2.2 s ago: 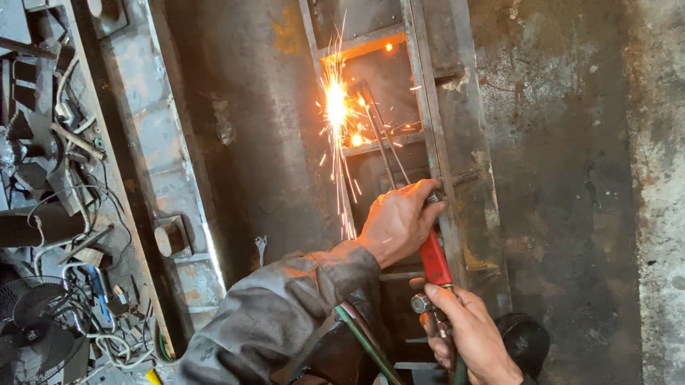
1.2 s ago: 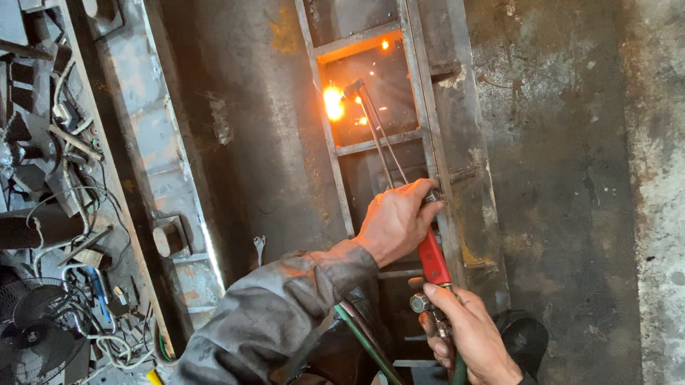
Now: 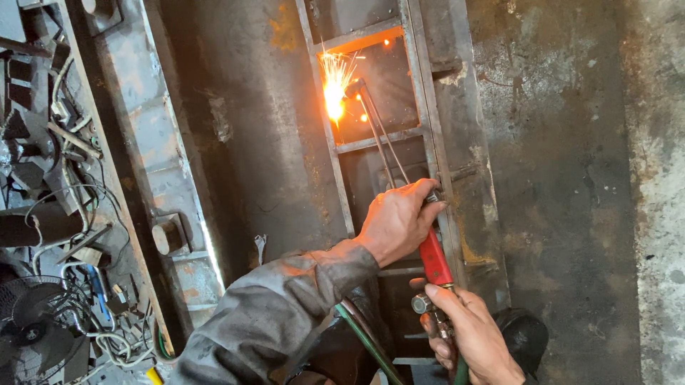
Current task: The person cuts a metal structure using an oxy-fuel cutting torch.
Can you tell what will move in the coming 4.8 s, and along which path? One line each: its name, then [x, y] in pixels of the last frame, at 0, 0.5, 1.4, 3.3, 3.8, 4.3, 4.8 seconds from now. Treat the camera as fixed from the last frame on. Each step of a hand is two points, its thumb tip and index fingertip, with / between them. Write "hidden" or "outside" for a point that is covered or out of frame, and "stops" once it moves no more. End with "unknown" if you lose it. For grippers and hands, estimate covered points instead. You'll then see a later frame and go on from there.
red-handled oxy-fuel cutting torch with hoses: [429, 246] [430, 246] [432, 248] [459, 235] [443, 228] [448, 230] [448, 225]
left hand: [442, 206]/[435, 184] [443, 207]/[435, 186] [445, 208]/[438, 189] [407, 231]/[407, 204] [407, 218]/[413, 207] [409, 221]/[418, 208] [406, 217]/[416, 203]
right hand: [430, 284]/[418, 289] [431, 283]/[419, 289] [431, 285]/[419, 292] [507, 329]/[523, 302] [466, 314]/[498, 290] [472, 316]/[508, 294] [472, 316]/[510, 292]

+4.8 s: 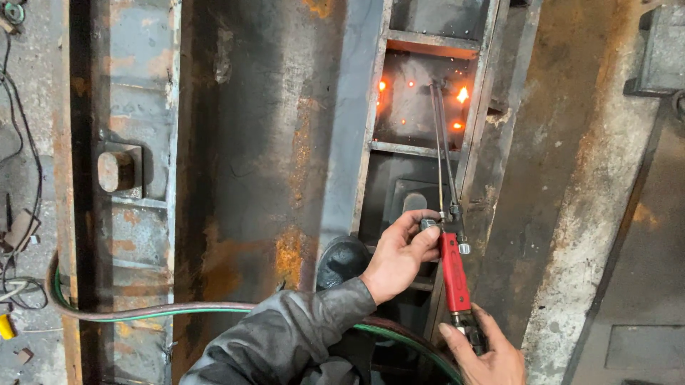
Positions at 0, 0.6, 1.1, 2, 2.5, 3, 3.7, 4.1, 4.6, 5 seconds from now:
right hand: [443, 329]/[472, 310] [448, 337]/[476, 313] [451, 338]/[478, 313] [457, 340]/[483, 317] stops

